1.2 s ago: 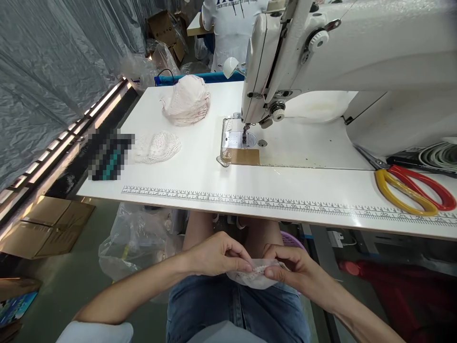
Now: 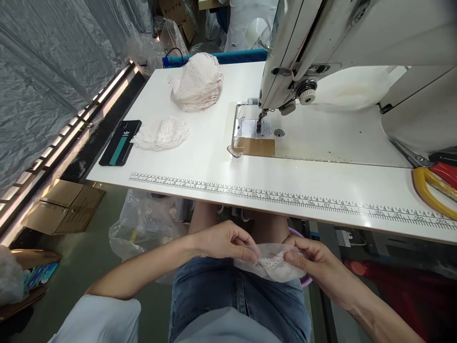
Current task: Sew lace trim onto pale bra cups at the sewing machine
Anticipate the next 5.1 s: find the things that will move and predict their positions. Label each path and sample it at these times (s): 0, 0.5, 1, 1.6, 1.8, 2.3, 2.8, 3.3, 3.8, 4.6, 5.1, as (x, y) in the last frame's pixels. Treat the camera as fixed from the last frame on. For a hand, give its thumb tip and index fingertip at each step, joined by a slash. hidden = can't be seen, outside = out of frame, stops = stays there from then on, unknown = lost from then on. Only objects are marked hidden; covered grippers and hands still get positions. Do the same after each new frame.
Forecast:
pale lace bra cup with mesh: (271, 264) (273, 266) (284, 267) (285, 263) (282, 264) (275, 270) (271, 273) (270, 270) (266, 268) (265, 271) (262, 272)
left hand: (262, 262)/(264, 261) (251, 263)/(256, 260) (255, 265)/(259, 248) (253, 250)/(254, 244) (252, 256)/(258, 248) (253, 282)/(254, 269) (260, 287)/(261, 276) (261, 281)/(262, 275) (269, 274)/(267, 270) (262, 277)/(257, 272) (259, 276)/(255, 271)
right hand: (282, 250)/(284, 261) (296, 247)/(297, 259) (315, 253)/(312, 262) (319, 257)/(314, 267) (314, 257)/(309, 267) (292, 259)/(290, 270) (280, 263)/(279, 273) (277, 264)/(274, 274) (271, 262)/(267, 271) (263, 281)/(269, 278) (269, 276)/(273, 280)

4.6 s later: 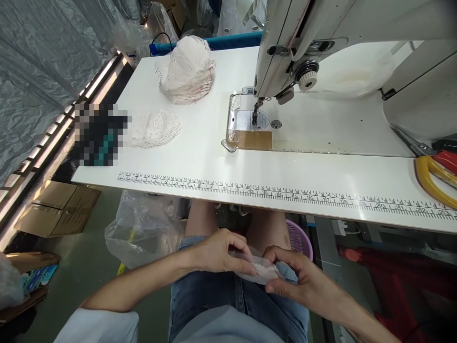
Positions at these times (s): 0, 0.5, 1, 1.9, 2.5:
pale lace bra cup with mesh: (263, 270) (260, 271) (260, 275) (195, 206) (179, 60)
left hand: (259, 276)/(255, 271) (256, 275)/(252, 270) (256, 279)/(252, 276) (181, 246)/(192, 215) (152, 25)/(155, 34)

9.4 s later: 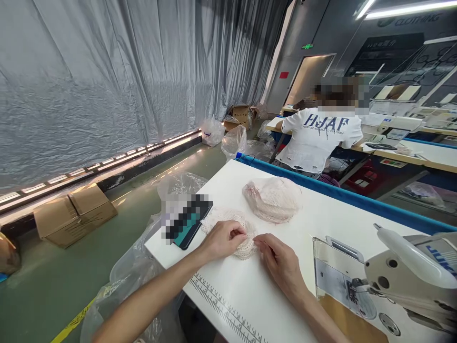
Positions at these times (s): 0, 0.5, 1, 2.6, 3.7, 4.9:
left hand: (245, 236)/(246, 240) (243, 235)/(244, 238) (245, 248)/(245, 252) unknown

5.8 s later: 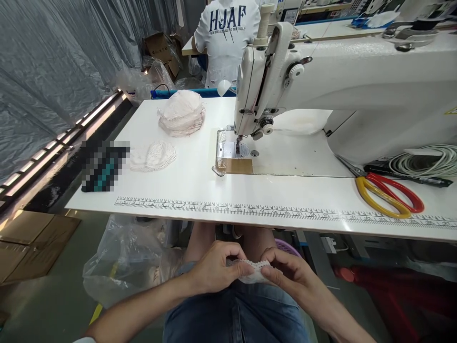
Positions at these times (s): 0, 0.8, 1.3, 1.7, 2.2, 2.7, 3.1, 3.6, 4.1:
red and yellow handled scissors: (383, 190) (383, 190) (383, 190) (383, 190) (383, 190) (383, 190) (372, 188) (368, 207) hidden
pale lace-trimmed bra cup: (254, 272) (253, 267) (257, 268) (262, 268) (265, 276) (282, 288) (327, 281) (320, 282) (329, 294)
left hand: (256, 267)/(249, 273) (253, 263)/(247, 264) (270, 266)/(258, 263) (277, 263)/(258, 260) (279, 266)/(265, 270) (307, 283)/(285, 283) (332, 277)/(306, 274) (340, 275)/(320, 272) (357, 290)/(337, 289)
right hand: (260, 264)/(262, 273) (259, 263)/(263, 273) (264, 262)/(267, 269) (268, 263)/(272, 273) (271, 266)/(276, 280) (289, 270)/(299, 290) (391, 192)/(383, 189) (390, 215)/(394, 213) unknown

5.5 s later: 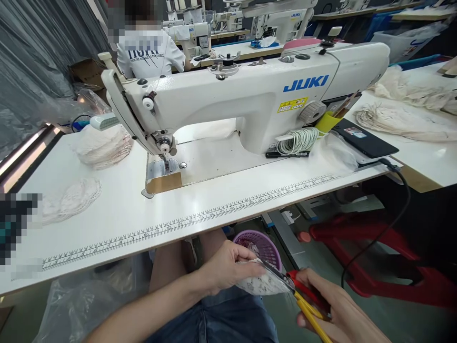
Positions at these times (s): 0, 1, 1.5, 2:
red and yellow handled scissors: (300, 293) (279, 213) (272, 166) (272, 166)
pale lace-trimmed bra cup: (262, 280) (239, 275) (217, 261) (191, 246)
left hand: (270, 272)/(268, 275) (236, 262)/(233, 270) unknown
right hand: (296, 307)/(297, 297) (278, 214)/(278, 209) (245, 193)/(246, 190) (194, 256)/(198, 264)

